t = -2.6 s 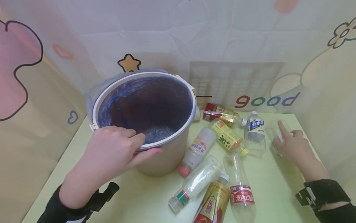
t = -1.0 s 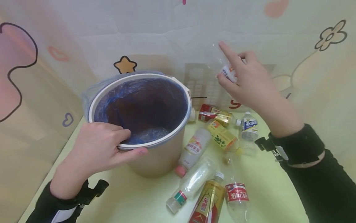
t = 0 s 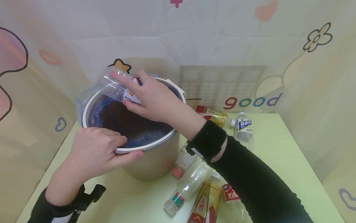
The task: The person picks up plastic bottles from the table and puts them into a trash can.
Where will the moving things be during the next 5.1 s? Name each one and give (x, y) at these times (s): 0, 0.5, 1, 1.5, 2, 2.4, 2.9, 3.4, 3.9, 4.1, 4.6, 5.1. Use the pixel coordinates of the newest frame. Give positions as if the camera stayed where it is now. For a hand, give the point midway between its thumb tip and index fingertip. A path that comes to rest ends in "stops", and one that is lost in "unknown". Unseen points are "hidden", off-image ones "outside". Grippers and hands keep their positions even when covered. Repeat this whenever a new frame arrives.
clear bottle with white, blue and orange label: (126, 90) (133, 114) (133, 118) (151, 138) stops
right hand: (125, 90) (133, 112) (133, 117) (135, 116) (135, 115) (133, 112) (175, 77) (239, 95) (242, 114) (241, 119) (244, 124) (243, 124)

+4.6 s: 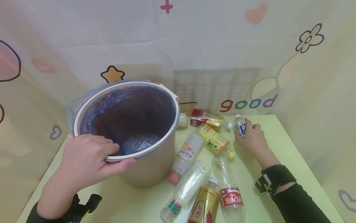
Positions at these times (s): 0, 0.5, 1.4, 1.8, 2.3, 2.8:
clear bottle with blue label and white cap: (241, 129) (242, 130) (249, 116) (242, 99) (222, 82) (187, 58)
right hand: (240, 126) (240, 126) (244, 112) (240, 95) (220, 78) (184, 56)

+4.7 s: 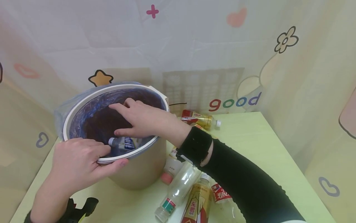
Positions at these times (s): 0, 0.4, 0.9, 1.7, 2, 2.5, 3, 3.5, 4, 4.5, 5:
right hand: (120, 119) (122, 120) (122, 121) (121, 109) (138, 98) (190, 90) (198, 114) (199, 129) (197, 133) (201, 133) (203, 133)

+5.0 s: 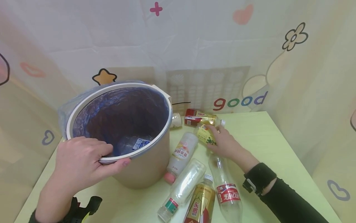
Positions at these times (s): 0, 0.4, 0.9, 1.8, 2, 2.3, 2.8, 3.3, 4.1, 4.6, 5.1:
yellow-label bottle with yellow cap: (207, 136) (207, 136) (207, 136) (213, 124) (214, 118) (210, 105) (183, 80) (147, 74) (109, 108) (112, 129) (117, 124)
right hand: (206, 133) (206, 133) (207, 132) (212, 121) (213, 115) (207, 102) (182, 80) (148, 76) (112, 107) (115, 126) (121, 123)

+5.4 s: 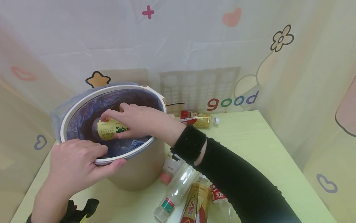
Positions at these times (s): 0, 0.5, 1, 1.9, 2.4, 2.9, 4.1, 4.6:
brown trash can with blue liner: (117, 134) (116, 134) (117, 134) (116, 134) (116, 134) (116, 134) (114, 133) (107, 140)
yellow-label bottle with yellow cap: (113, 129) (120, 142) stops
red and gold bottle with white cap: (197, 120) (197, 120) (197, 120) (197, 120) (197, 120) (197, 120) (197, 120) (189, 118)
left hand: (114, 162) (115, 162) (116, 162) (115, 162) (115, 162) (114, 162) (112, 162) (101, 173)
right hand: (117, 128) (117, 129) (118, 129) (115, 115) (169, 88) (191, 100) (192, 116) (190, 116)

